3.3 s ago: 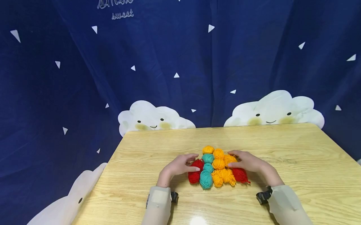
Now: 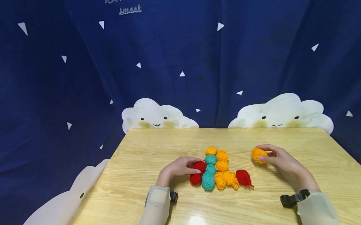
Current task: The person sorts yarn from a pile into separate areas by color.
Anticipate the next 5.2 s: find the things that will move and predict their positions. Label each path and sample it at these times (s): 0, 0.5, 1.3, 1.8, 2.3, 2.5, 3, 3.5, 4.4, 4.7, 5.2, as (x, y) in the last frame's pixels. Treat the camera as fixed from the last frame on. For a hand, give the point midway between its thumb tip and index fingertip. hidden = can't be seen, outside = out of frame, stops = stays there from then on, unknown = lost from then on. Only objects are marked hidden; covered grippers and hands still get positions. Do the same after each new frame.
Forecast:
small orange yarn ball: (259, 155) (267, 155) (276, 153) (280, 153) (286, 154) (286, 154) (288, 155) stops
right hand: (258, 151) (265, 151) (275, 150) (279, 150) (285, 150) (286, 150) (287, 151) stops

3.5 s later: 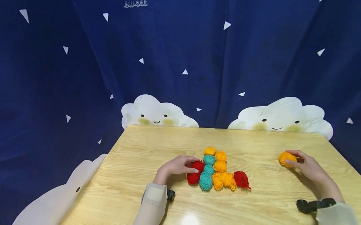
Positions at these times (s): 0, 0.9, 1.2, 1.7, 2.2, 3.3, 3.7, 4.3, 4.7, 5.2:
long red yarn bundle: (195, 173) (197, 173) (194, 172) (194, 169) (193, 165) (181, 157) (174, 153) (164, 151) (158, 150) (153, 150)
left hand: (201, 166) (204, 167) (201, 166) (200, 162) (200, 158) (186, 149) (178, 146) (168, 144) (161, 142) (156, 143)

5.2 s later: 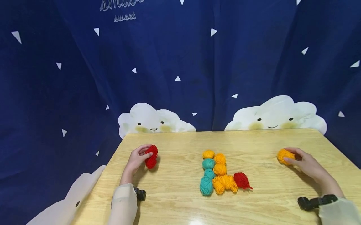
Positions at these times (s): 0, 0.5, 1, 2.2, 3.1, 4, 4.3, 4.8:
right hand: (285, 153) (285, 153) (284, 152) (277, 145) (248, 149) (226, 153) (221, 155) (218, 158)

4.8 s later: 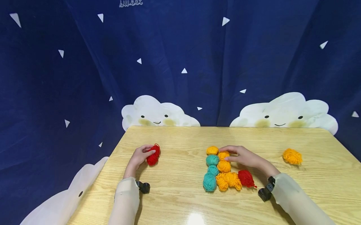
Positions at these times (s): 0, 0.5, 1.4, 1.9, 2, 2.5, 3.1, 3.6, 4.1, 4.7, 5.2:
two-lobed orange yarn bundle: (224, 162) (225, 163) (226, 158) (230, 158) (230, 158) (236, 158) (242, 157) (251, 158) (263, 157) (283, 159) (299, 162)
right hand: (223, 155) (224, 156) (228, 149) (231, 149) (232, 149) (237, 149) (244, 149) (254, 149) (266, 148) (288, 150) (305, 153)

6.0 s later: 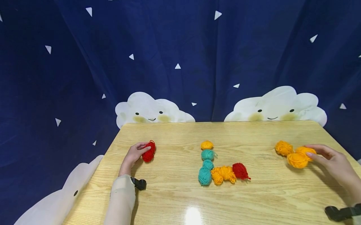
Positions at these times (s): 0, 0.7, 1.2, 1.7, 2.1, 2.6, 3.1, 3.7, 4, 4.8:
left hand: (151, 145) (151, 145) (150, 141) (156, 135) (167, 137) (181, 140) (197, 145) (213, 151) (220, 154) (238, 163)

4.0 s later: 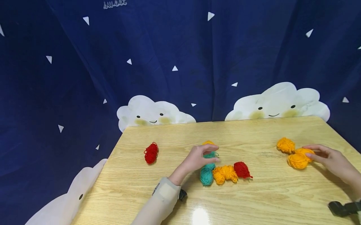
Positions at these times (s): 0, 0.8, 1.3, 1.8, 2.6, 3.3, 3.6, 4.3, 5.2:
round red yarn ball: (242, 170) (242, 170) (242, 170) (243, 170) (250, 164) (245, 160) (238, 158) (223, 155) (206, 151)
left hand: (221, 154) (239, 162) (245, 168) (248, 172) (255, 164) (249, 159) (241, 157) (226, 154) (209, 150)

